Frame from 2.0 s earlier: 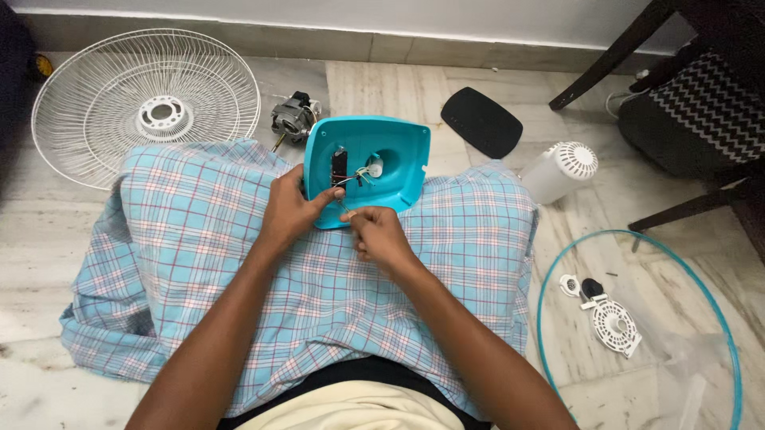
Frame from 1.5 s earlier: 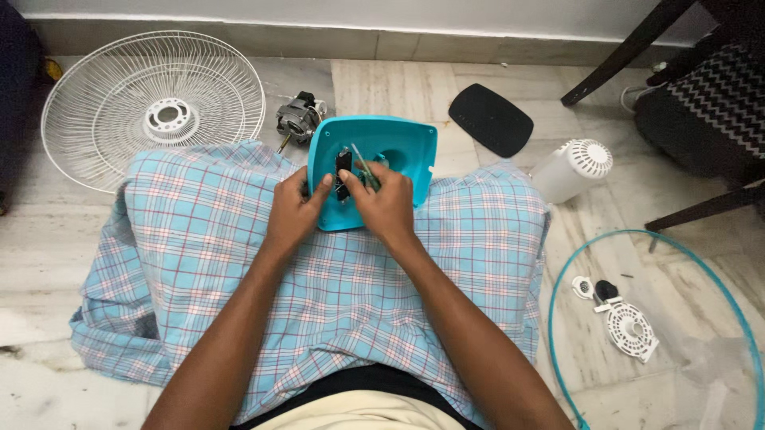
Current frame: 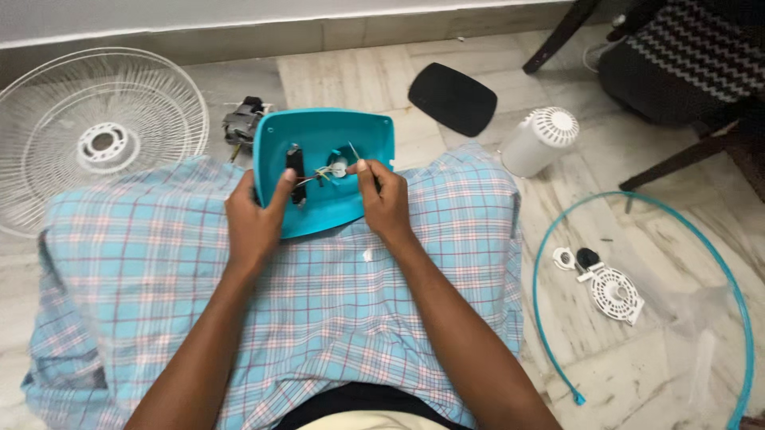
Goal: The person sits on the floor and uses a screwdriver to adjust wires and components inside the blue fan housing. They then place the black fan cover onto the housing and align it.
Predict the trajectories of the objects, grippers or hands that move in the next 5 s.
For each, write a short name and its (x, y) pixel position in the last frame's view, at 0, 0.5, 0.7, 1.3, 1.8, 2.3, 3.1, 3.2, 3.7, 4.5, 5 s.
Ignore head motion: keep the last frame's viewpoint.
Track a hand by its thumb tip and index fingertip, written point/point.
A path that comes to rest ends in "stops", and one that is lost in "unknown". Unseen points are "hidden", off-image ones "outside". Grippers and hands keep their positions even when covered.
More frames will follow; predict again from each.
blue fan housing: (324, 170) (322, 157) (321, 140) (330, 132) (339, 112) (339, 112) (339, 112) (339, 112) (339, 112) (339, 112) (296, 101)
black fan cover: (452, 99) (452, 99) (452, 99) (456, 86) (454, 83) (460, 85) (450, 101) (446, 100) (439, 78) (330, 152) (339, 149)
green screwdriver: (363, 166) (404, 141) (447, 103) (474, 81) (477, 80) (499, 86) (501, 99) (506, 106) (496, 96) (389, 132) (397, 137)
left hand: (292, 175)/(280, 181) (269, 143)/(269, 156) (269, 122)/(265, 138) (297, 108)/(283, 99) (372, 85)/(353, 48) (432, 83)/(412, 75) (430, 85)/(406, 82) (421, 84)/(399, 83) (418, 60)/(396, 49) (288, 148)/(272, 148) (305, 143)/(283, 118)
right hand: (359, 163)/(349, 174) (403, 147)/(385, 157) (444, 111)/(425, 126) (446, 96)/(460, 106) (451, 91)/(464, 99) (470, 92)/(486, 99) (473, 99)/(488, 115) (480, 101)/(489, 117) (475, 97)/(478, 107) (369, 154)/(386, 149) (369, 154)/(378, 156)

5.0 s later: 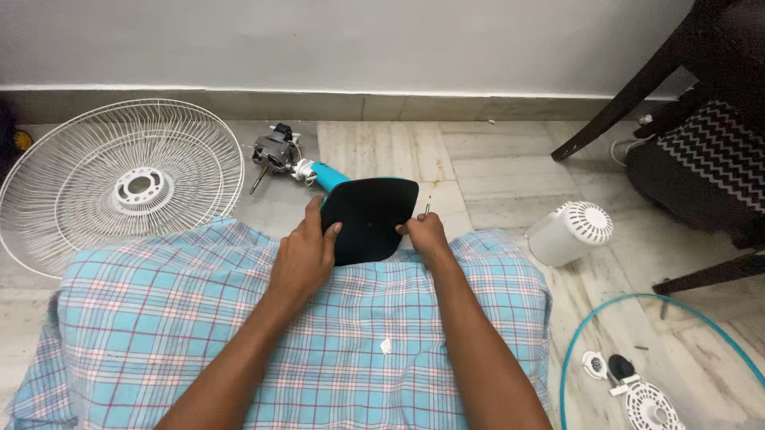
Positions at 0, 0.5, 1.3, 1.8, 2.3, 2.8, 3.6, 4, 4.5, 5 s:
blue fan housing: (337, 183) (338, 193) (326, 186) (332, 186) (333, 184) (327, 192) (327, 195) (332, 197) (366, 221) (372, 241)
black fan cover: (368, 221) (340, 185) (342, 192) (347, 195) (341, 190) (337, 195) (334, 198) (337, 201) (369, 224) (374, 248)
green screwdriver: (426, 211) (427, 198) (425, 199) (426, 200) (421, 199) (416, 201) (409, 204) (432, 199) (467, 213) (472, 219)
left hand: (338, 221)/(319, 193) (296, 191)/(273, 167) (279, 196)/(248, 152) (263, 189)/(271, 166) (290, 173)/(253, 136) (286, 174)/(276, 170) (286, 181)/(275, 176) (280, 182)/(277, 191) (311, 202)/(313, 201) (323, 217)/(326, 228)
right hand: (396, 226)/(404, 227) (398, 207)/(411, 206) (401, 203)/(415, 208) (404, 199)/(410, 203) (400, 202)/(405, 207) (389, 205)/(401, 203) (380, 209)/(399, 204) (399, 201)/(417, 196) (435, 224)/(448, 213) (440, 222)/(455, 228)

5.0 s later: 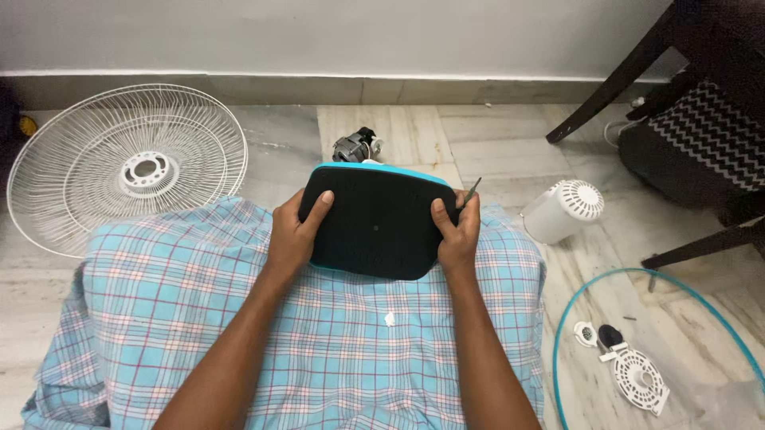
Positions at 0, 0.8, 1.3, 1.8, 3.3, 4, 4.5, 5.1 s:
blue fan housing: (379, 211) (382, 209) (384, 210) (381, 203) (390, 192) (390, 269) (371, 208) (374, 208)
black fan cover: (377, 225) (378, 221) (381, 222) (384, 210) (347, 252) (365, 201) (363, 232) (372, 222)
green screwdriver: (469, 196) (474, 197) (475, 197) (484, 202) (454, 232) (436, 260) (460, 240) (470, 231)
left hand: (328, 194)/(330, 207) (334, 196)/(327, 209) (337, 200)/(330, 206) (306, 188)/(315, 181) (334, 210)/(322, 204) (287, 204)/(298, 192) (316, 199)/(307, 179) (327, 190)/(311, 164)
right hand: (439, 199)/(453, 205) (438, 199)/(456, 207) (442, 197)/(457, 208) (452, 195)/(464, 206) (400, 233)/(438, 223) (415, 243)/(437, 247) (424, 231)/(441, 242) (430, 222)/(447, 229)

